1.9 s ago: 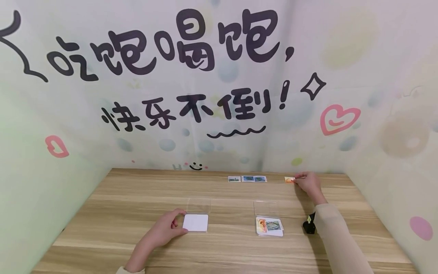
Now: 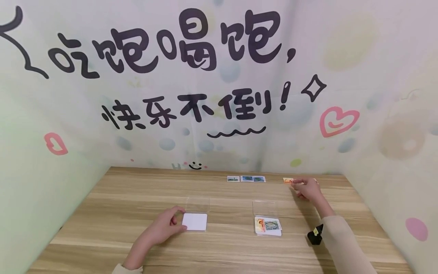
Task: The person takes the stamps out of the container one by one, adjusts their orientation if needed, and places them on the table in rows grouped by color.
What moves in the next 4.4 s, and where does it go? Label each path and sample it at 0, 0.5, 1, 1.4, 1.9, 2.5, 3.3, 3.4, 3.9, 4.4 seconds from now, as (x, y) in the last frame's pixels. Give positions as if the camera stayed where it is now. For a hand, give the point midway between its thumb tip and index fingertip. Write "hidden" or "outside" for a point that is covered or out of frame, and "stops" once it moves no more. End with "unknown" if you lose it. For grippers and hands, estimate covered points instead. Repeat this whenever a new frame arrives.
left hand: (187, 220) (188, 220) (189, 219) (191, 217) (195, 216) (201, 217) (211, 221) (212, 221) (219, 223) (229, 223)
right hand: (292, 184) (289, 188) (289, 191) (288, 193) (288, 195) (287, 197) (286, 200) (286, 200) (284, 202) (283, 204)

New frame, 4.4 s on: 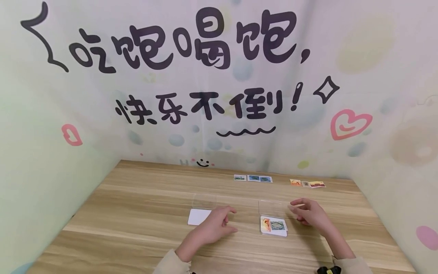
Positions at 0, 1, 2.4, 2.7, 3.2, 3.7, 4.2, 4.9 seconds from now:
left hand: (236, 221) (250, 222) (261, 224) stops
right hand: (290, 205) (286, 210) (285, 217) (284, 219) (284, 222) stops

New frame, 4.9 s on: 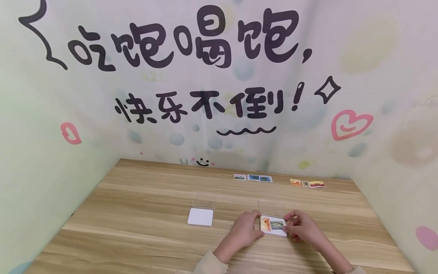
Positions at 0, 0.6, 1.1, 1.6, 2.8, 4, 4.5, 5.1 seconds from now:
gray-green stamp with oval design: (277, 225) (278, 225) (280, 225) (281, 225) (283, 222) (280, 215) (279, 213) (278, 210)
right hand: (283, 224) (283, 224) (284, 225) (285, 223) (288, 220) (285, 214) (285, 211) (284, 208)

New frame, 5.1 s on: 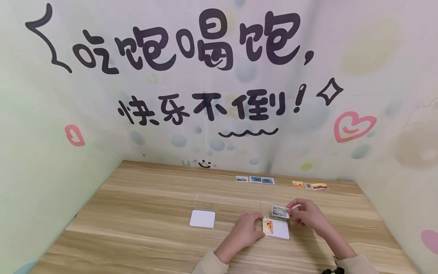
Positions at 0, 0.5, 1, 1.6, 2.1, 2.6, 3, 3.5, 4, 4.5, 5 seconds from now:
gray-green stamp with oval design: (281, 212) (279, 209) (278, 207) (277, 204) (275, 201) (275, 199) (273, 197) (272, 194) (272, 192) (270, 191) (268, 189)
right hand: (287, 210) (286, 207) (283, 205) (282, 202) (281, 199) (280, 198) (279, 195) (278, 192) (277, 190) (275, 189) (274, 187)

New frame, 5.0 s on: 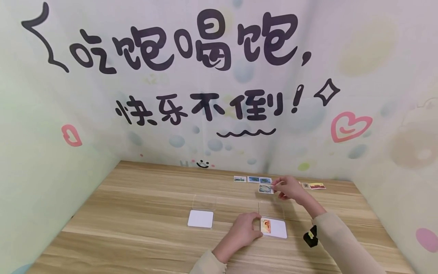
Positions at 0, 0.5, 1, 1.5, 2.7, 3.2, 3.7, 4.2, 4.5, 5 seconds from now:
gray-green stamp with oval design: (266, 189) (263, 187) (262, 186) (259, 185) (252, 182) (250, 181) (248, 181) (245, 181) (244, 180) (241, 180)
right hand: (271, 187) (269, 185) (267, 185) (264, 184) (258, 180) (255, 180) (253, 180) (251, 179) (249, 179) (246, 178)

